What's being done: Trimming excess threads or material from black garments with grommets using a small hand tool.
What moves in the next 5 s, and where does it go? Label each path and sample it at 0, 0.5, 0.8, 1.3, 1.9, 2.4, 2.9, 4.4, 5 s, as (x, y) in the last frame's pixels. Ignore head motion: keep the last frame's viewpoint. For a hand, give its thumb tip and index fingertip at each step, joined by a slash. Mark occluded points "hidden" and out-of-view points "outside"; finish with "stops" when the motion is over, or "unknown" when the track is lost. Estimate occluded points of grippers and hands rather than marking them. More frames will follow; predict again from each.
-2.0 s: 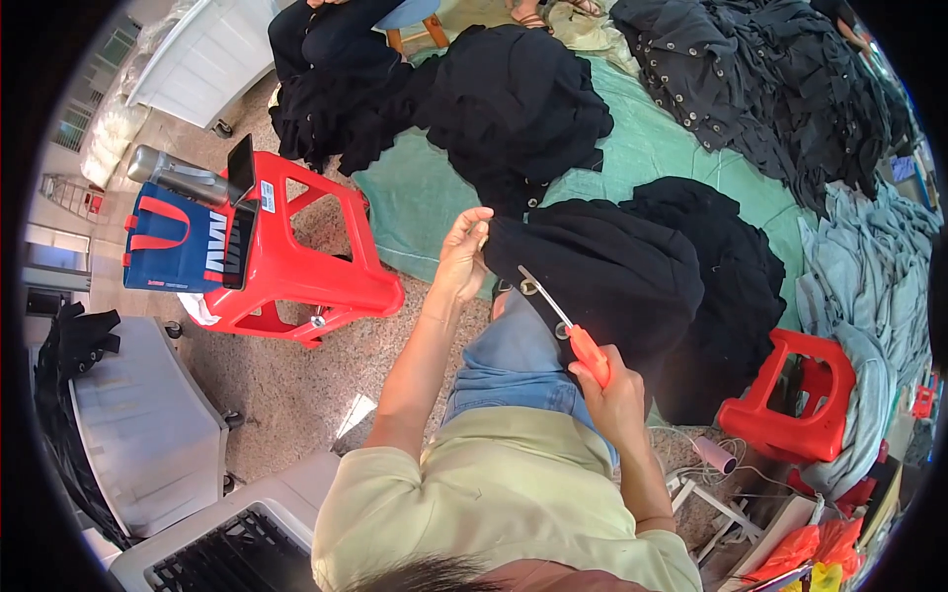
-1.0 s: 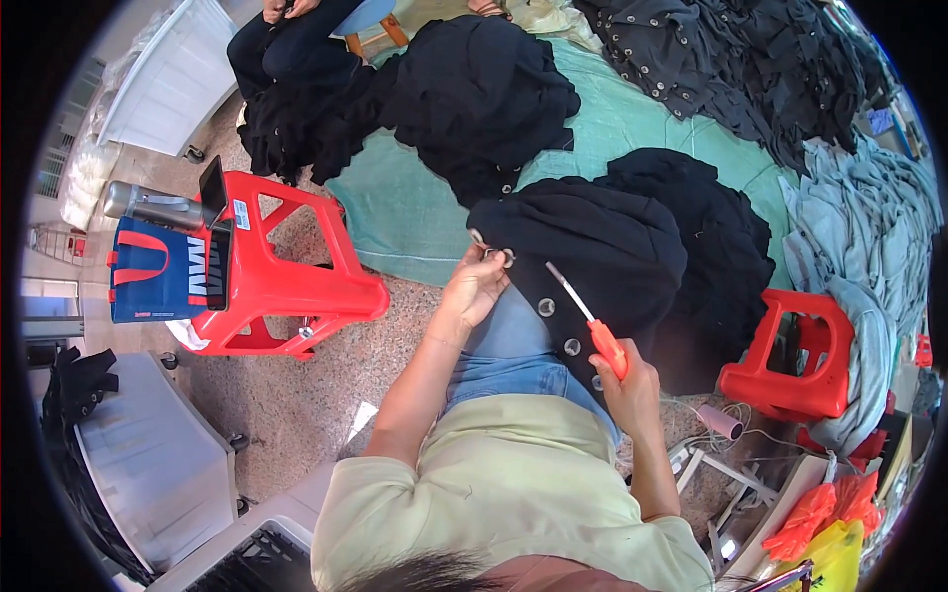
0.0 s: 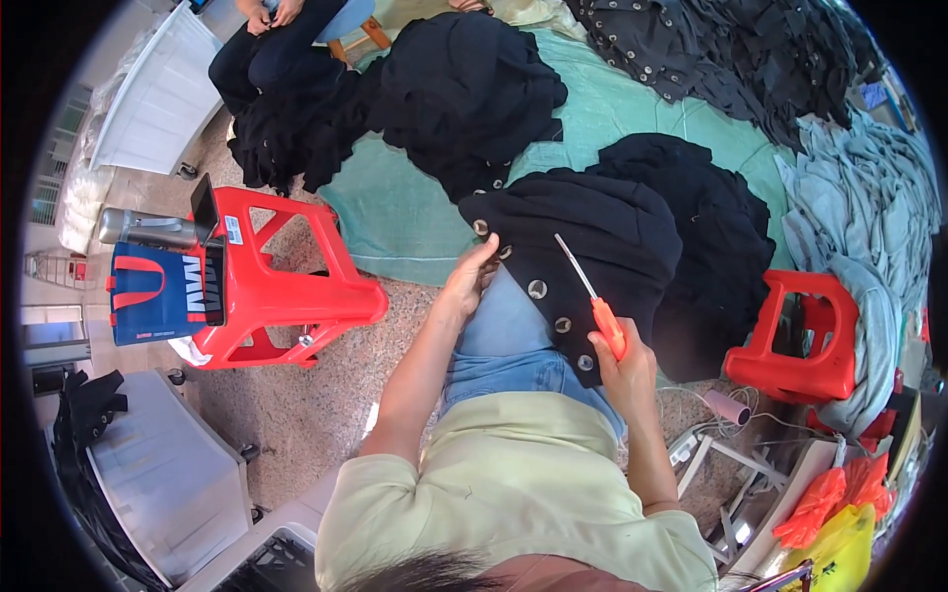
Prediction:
orange-handled tool with metal nozzle: (607, 324) (583, 339) (561, 330) (610, 325) (593, 338) (582, 339) (612, 357) (571, 352) (745, 319)
black buttoned cardigan: (587, 255) (584, 253) (578, 255) (583, 250) (581, 247) (583, 248) (583, 243) (576, 237) (591, 274)
left hand: (496, 238)/(497, 247) (486, 244)/(490, 250) (452, 231)/(463, 236) (459, 201)/(468, 209) (486, 242)/(492, 246) (477, 249)/(492, 254) (515, 283)/(510, 287) (468, 254)/(474, 260) (553, 314)/(560, 321)
right hand: (592, 335)/(607, 326) (573, 351)/(591, 346) (550, 342)/(569, 334) (597, 333)/(612, 328) (581, 349)/(597, 340) (572, 351)/(588, 343) (598, 367)/(611, 362) (561, 367)/(580, 362) (728, 313)/(725, 307)

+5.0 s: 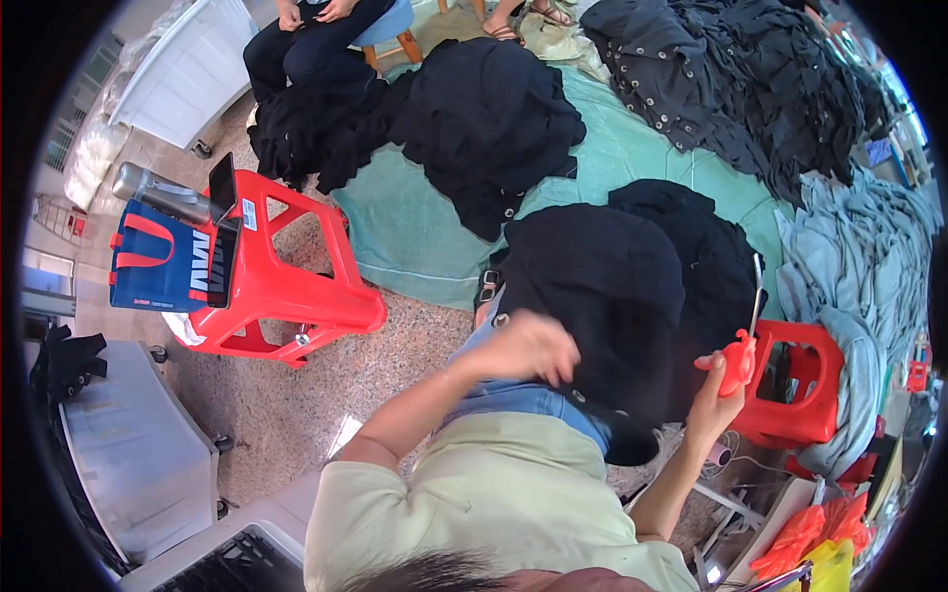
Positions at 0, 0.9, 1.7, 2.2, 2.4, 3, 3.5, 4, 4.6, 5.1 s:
orange-handled tool with metal nozzle: (736, 363) (691, 331) (687, 316) (620, 224) (624, 227) (762, 350) (807, 379) (739, 365) (835, 252) (770, 389)
black buttoned cardigan: (595, 311) (599, 241) hidden hidden hidden hidden hidden hidden hidden hidden
black buttoned cardigan: (711, 266) (711, 266) (711, 266) (711, 266) (711, 266) (768, 248) (802, 325) (732, 275) (712, 205) (626, 263)
left hand: (555, 346)/(561, 353) (555, 77)/(545, 96) (430, 168)/(434, 175) (500, 269)/(488, 246) (503, 274)/(490, 252) (633, 272)/(638, 257) (693, 393)/(667, 394) (745, 224)/(765, 268) (592, 55)/(604, 55) (534, 255)/(536, 224)
right hand: (721, 356)/(718, 350) (679, 329)/(690, 319) (672, 315)/(691, 307) (633, 242)/(640, 228) (640, 238)/(644, 230) (742, 350)/(757, 326) (782, 376)/(801, 347) (701, 334)/(750, 335) (824, 249)/(849, 240) (744, 387)/(767, 365)

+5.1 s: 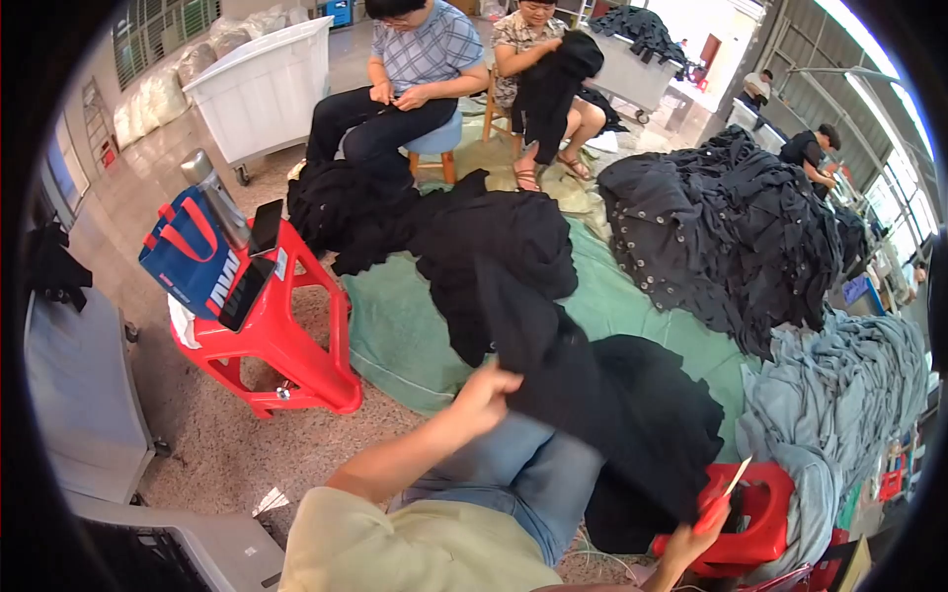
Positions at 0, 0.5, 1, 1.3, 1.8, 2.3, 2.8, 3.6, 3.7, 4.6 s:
orange-handled tool with metal nozzle: (713, 512) (627, 494) (580, 466) (579, 470) (592, 468) (526, 454) (526, 446) (524, 452) (526, 450) (550, 438)
black buttoned cardigan: (592, 392) (544, 429) (538, 430) (539, 442) (524, 446) (542, 421) (534, 412) (540, 415) (541, 415) (530, 415)
left hand: (517, 380)/(525, 356) (447, 442)/(450, 436) (464, 409)/(469, 422) (478, 385)/(485, 399) (474, 347)/(482, 352) (475, 353)/(483, 337) (473, 342)/(480, 329) (455, 346)/(454, 343) (455, 347)/(455, 343) (462, 359)/(470, 368)
right hand: (688, 512)/(710, 492) (603, 503)/(632, 477) (579, 470)/(605, 447) (579, 469)/(603, 448) (578, 469)/(607, 446) (509, 460)/(530, 447) (512, 453)/(529, 447) (511, 455)/(528, 463) (512, 454)/(530, 463) (531, 450)/(546, 437)

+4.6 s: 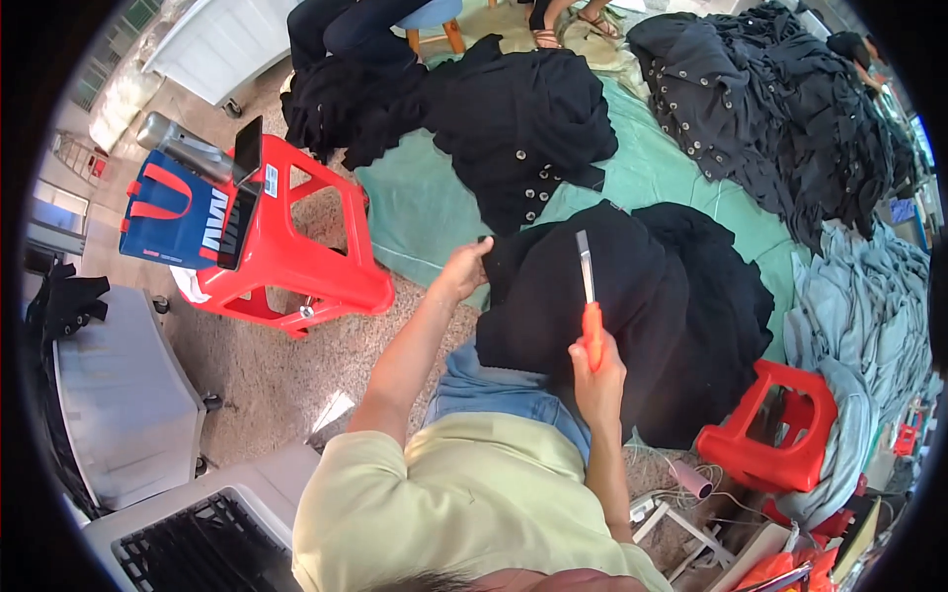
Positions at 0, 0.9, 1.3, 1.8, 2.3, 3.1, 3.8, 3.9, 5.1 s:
orange-handled tool with metal nozzle: (592, 332) (565, 357) (546, 365) (568, 385) (609, 363) (673, 363) (685, 339) (685, 347) (546, 364)
black buttoned cardigan: (570, 296) (574, 296) (574, 294) (582, 303) (578, 302) (520, 235) (600, 282) (598, 283) (592, 301)
left hand: (489, 242)/(500, 250) (473, 239)/(481, 227) (450, 231)/(464, 231) (473, 275)/(488, 272) (491, 303)/(504, 303) (344, 101)/(360, 96) (605, 336)/(604, 328) (611, 346)/(610, 334) (477, 236)/(478, 228)
right hand: (571, 346)/(587, 329) (546, 368)/(562, 362) (532, 374)/(553, 374) (552, 394)/(572, 390) (587, 371)/(602, 363) (658, 362)/(688, 350) (668, 350)/(690, 321) (670, 360)/(687, 334) (535, 380)/(554, 368)

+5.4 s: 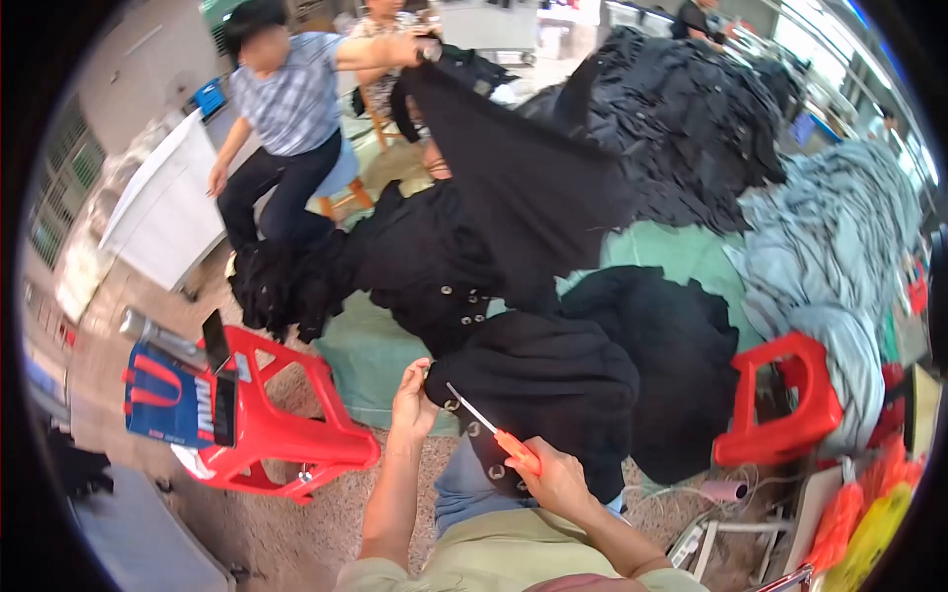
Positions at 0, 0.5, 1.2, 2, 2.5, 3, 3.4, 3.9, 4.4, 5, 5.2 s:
orange-handled tool with metal nozzle: (515, 450) (570, 447) (544, 469) (568, 460) (551, 474) (575, 456) (557, 475) (579, 461) (565, 470) (548, 498) (543, 492)
left hand: (426, 368)/(428, 365) (443, 370)/(454, 369) (436, 388)/(447, 390) (475, 430)/(471, 421) (443, 400)/(449, 403) (463, 392)/(470, 401) (451, 392)/(463, 393) (482, 432)/(484, 437) (444, 389)/(456, 397) (445, 424)/(457, 432) (443, 427)/(454, 430)
right hand: (511, 462)/(526, 451) (555, 460)/(567, 450) (532, 480)/(551, 472) (553, 472)/(570, 463) (540, 485)/(562, 477) (560, 466)/(578, 459) (545, 484)/(567, 478) (561, 473)/(579, 466) (550, 481)/(570, 472) (539, 513)/(559, 501) (535, 507)/(557, 497)

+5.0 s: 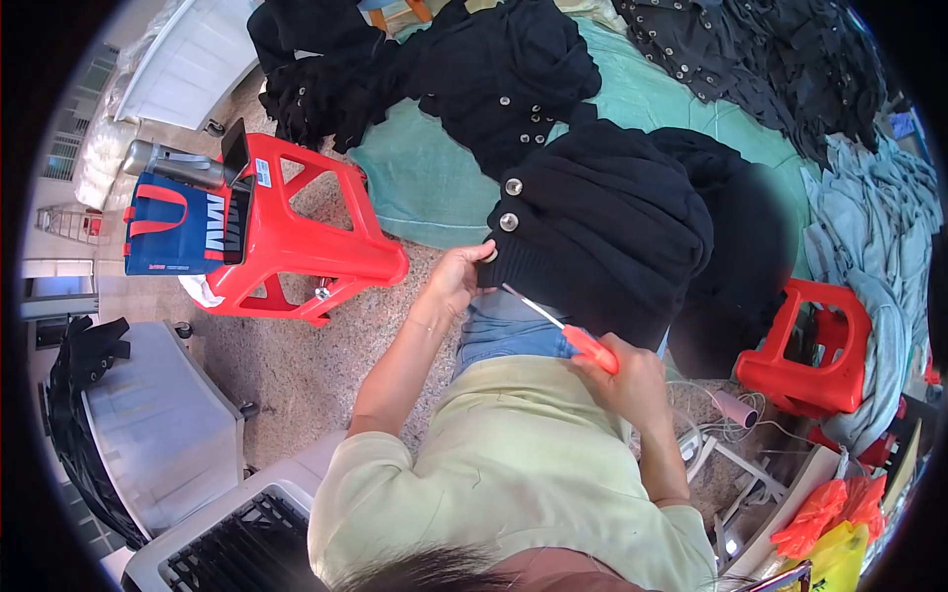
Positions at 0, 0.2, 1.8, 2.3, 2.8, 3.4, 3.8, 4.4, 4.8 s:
orange-handled tool with metal nozzle: (590, 348) (586, 340) (749, 258) (707, 245) (736, 223) (745, 297) (725, 322) (819, 259) (838, 190)
black buttoned cardigan: (744, 234) (744, 234) (744, 234) (744, 234) (744, 234) (755, 210) (739, 221) (738, 186) (732, 189)
right hand: (577, 363)/(600, 356) (574, 355)/(599, 350) (736, 247)/(752, 239) (703, 252)/(717, 249) (720, 216)/(730, 217) (725, 299)/(738, 275) (706, 330)/(712, 308) (794, 227)/(820, 235) (805, 181)/(830, 160)

